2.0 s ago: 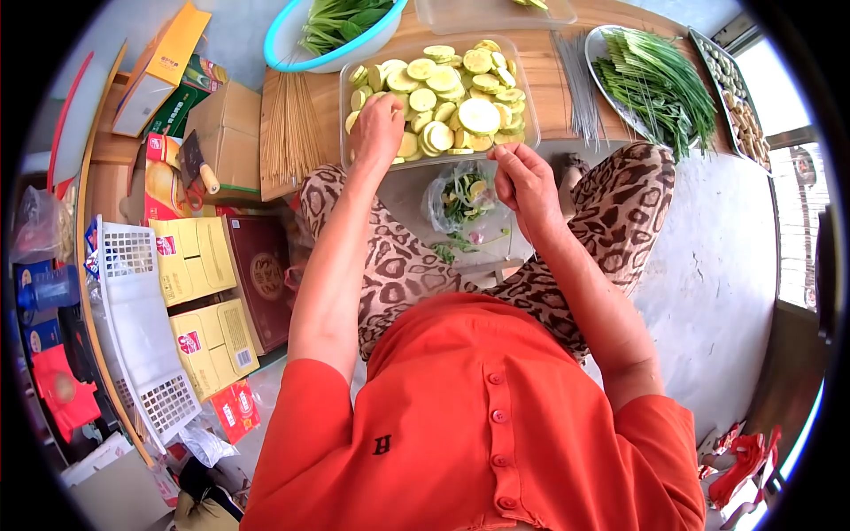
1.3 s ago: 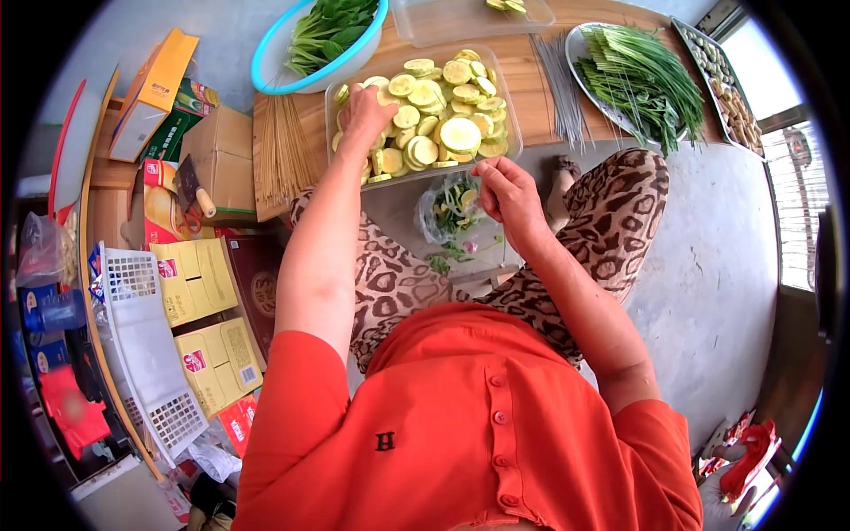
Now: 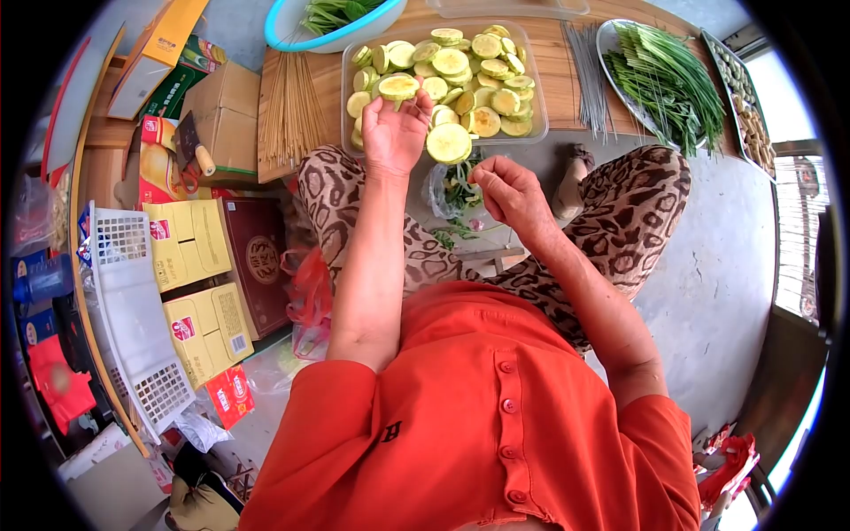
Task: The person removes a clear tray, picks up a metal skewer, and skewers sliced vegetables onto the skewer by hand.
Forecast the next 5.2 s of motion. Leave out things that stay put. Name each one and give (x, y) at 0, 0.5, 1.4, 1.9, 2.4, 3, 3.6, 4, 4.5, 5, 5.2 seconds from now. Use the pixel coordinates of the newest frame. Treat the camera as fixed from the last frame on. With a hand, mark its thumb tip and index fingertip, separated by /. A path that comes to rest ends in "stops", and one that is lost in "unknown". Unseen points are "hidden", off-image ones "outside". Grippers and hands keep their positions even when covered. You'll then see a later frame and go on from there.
thin metal skewer: (467, 169) (466, 170) (466, 173) (468, 168) (474, 159) (475, 150) (471, 145) (431, 164) (475, 125) (572, 50) (573, 25)
round zucchini slice: (448, 142) (447, 144) (448, 148) (452, 143) (457, 134) (459, 124) (457, 121) (401, 124) (447, 82) (543, 9) outside
round zucchini slice: (397, 86) (394, 89) (397, 92) (415, 98) (430, 99) (437, 86) (432, 80) (376, 103) (425, 59) outside outside
left hand: (378, 95)/(401, 80) (375, 95)/(400, 82) (376, 101)/(402, 82) (392, 103)/(420, 85) (406, 102)/(436, 86) (418, 82)/(449, 67) (408, 77)/(442, 58) (361, 100)/(384, 85) (366, 132)/(378, 123) (298, 118)/(319, 107) (323, 60)/(341, 55)
right hand: (479, 173)/(475, 183) (478, 175)/(475, 186) (477, 178)/(475, 189) (481, 173)/(476, 186) (484, 165)/(480, 177) (482, 162)/(475, 169) (481, 158)/(473, 166) (463, 196)/(459, 198) (503, 155)/(491, 157) (594, 77)/(581, 80) (594, 43)/(583, 48)

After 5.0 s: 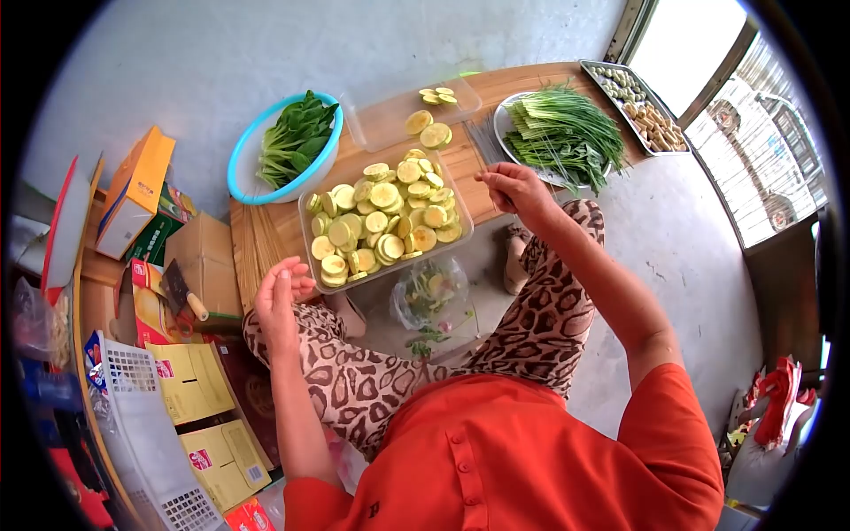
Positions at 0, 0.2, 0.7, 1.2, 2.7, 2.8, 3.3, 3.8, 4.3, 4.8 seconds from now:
thin metal skewer: (464, 161) (462, 134) (452, 103) (454, 106) hidden hidden hidden hidden hidden hidden
round zucchini slice: (434, 135) (442, 118) (443, 93) stops
round zucchini slice: (418, 122) (424, 109) (426, 92) (427, 94) hidden hidden hidden hidden hidden hidden
thin metal skewer: hidden hidden hidden hidden (502, 197) (498, 194) (425, 257) (394, 254) (424, 205) (419, 194)
left hand: (281, 269)/(294, 258) (288, 219)/(300, 212) (328, 209)/(330, 202) (342, 219)/(344, 210) (329, 219)/(330, 213) (331, 220)/(332, 214) (326, 207)/(337, 200) (352, 216)/(357, 202) (378, 205)/(395, 181) (355, 168)/(360, 158)
right hand: (485, 175)/(477, 181) (481, 143)/(475, 151) (458, 100)/(456, 105) (472, 128)/(470, 127) (491, 183)/(497, 189) (488, 180)/(493, 187) (436, 265)/(439, 268) (407, 270)/(407, 273) (430, 204)/(430, 211) (430, 204)/(425, 211)

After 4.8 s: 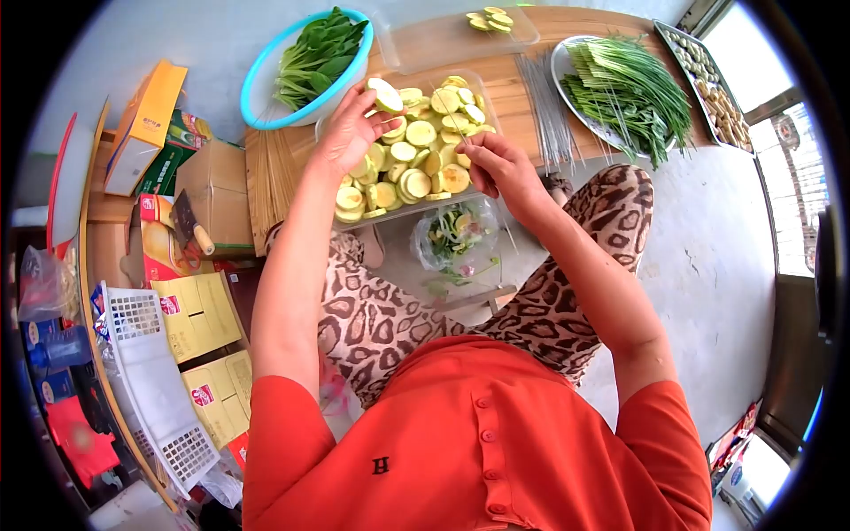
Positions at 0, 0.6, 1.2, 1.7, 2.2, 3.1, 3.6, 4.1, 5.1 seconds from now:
thin metal skewer: (456, 134) (395, 186) (394, 187) (393, 186) (394, 187) (394, 188) (395, 189) (388, 185) (385, 171)
large round zucchini slice: (385, 94) (341, 126) (339, 126) (341, 126) (342, 127) (342, 126) (344, 127) (346, 126) (363, 125)
left hand: (379, 95)/(387, 83) (318, 125)/(350, 111) (315, 127)/(348, 112) (316, 126)/(348, 111) (317, 126)/(349, 110) (318, 126)/(349, 110) (320, 126)/(351, 110) (323, 125)/(352, 107) (339, 119)/(373, 105)
right hand: (468, 147)/(460, 155) (414, 193)/(405, 199) (414, 194)/(407, 200) (414, 194)/(405, 200) (413, 195)/(407, 201) (412, 195)/(403, 201) (413, 197)/(405, 202) (409, 200)/(402, 208) (401, 182)/(393, 190)

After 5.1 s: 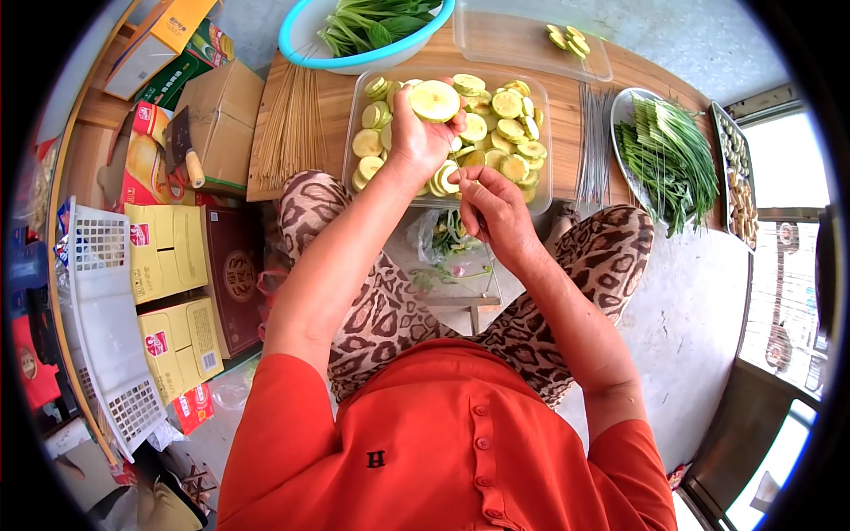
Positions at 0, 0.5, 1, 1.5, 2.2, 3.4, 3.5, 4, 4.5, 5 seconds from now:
thin metal skewer: (453, 162) (451, 154) (475, 142) (566, 140) (586, 146) (546, 150) (527, 156) (474, 185) (467, 181) (462, 178)
large round zucchini slice: (433, 101) (438, 103) (463, 112) (566, 108) (588, 117) (541, 119) (520, 125) (454, 147) (445, 144) (441, 144)
round zucchini slice: hidden hidden hidden hidden (447, 111) (432, 55) (414, 56) (384, 79) (400, 78) (402, 82)
left hand: (409, 84)/(451, 84) (415, 87)/(457, 88) (430, 89)/(476, 97) (462, 117)/(461, 116) (459, 122)/(450, 95) (415, 42)/(444, 48) (393, 47)/(428, 49) (363, 73)/(402, 72) (375, 72)/(417, 68) (379, 73)/(419, 70)
right hand: (467, 181)/(453, 185) (465, 170)/(450, 174) (481, 150)/(468, 153) (569, 145)/(556, 141) (589, 152)/(575, 149) (552, 157)/(538, 160) (536, 163)/(521, 166) (484, 189)/(468, 195) (477, 187)/(460, 192) (473, 184)/(457, 189)

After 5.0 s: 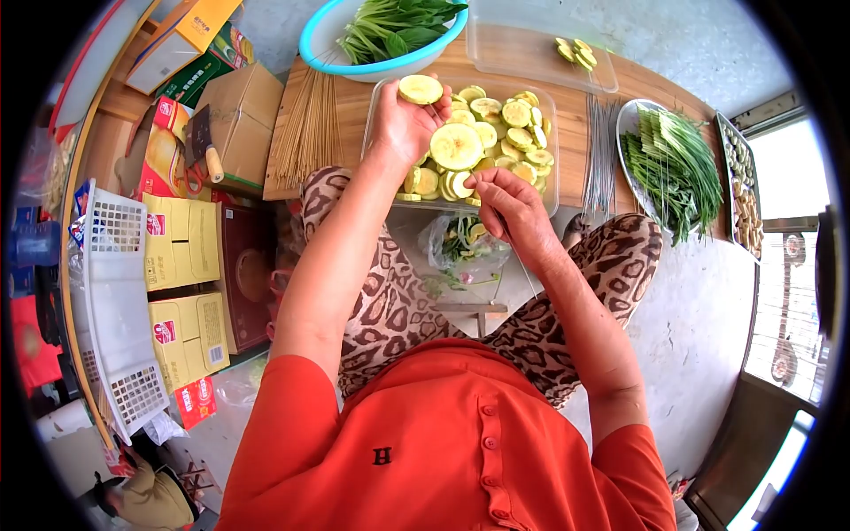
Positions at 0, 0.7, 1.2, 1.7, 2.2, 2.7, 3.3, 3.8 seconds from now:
thin metal skewer: (474, 178) (466, 171) (459, 167) (461, 166) (461, 168) (461, 167) (460, 168) hidden
large round zucchini slice: (456, 146) (446, 138) (440, 132) (443, 135) (444, 138) (446, 138) (446, 139) hidden
round zucchini slice: (420, 89) (438, 97) (418, 94) (421, 97) (423, 100) stops
left hand: (398, 80)/(436, 78) (419, 88)/(457, 87) (397, 83)/(436, 76) (403, 87)/(437, 83) (404, 89)/(438, 85) (408, 89)/(441, 85) stops

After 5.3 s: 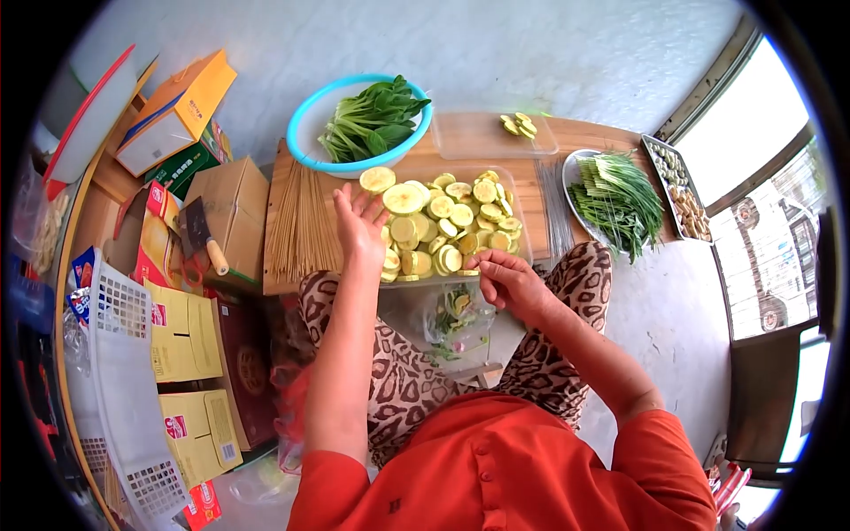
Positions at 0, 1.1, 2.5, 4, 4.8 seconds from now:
thin metal skewer: (453, 247) (511, 142) stops
large round zucchini slice: (405, 198) (498, 121) stops
round zucchini slice: (377, 179) (491, 113) (500, 114) stops
thin metal skewer: hidden hidden hidden (558, 222) (617, 187)
left hand: (335, 192)/(350, 186) (356, 177)/(379, 174) (348, 199)/(333, 171) (313, 204)/(311, 188) (315, 199)/(316, 184)
right hand: (485, 265)/(472, 268) (511, 146)/(506, 147) (548, 206)/(543, 204) (557, 237)/(559, 240) (623, 184)/(625, 191)

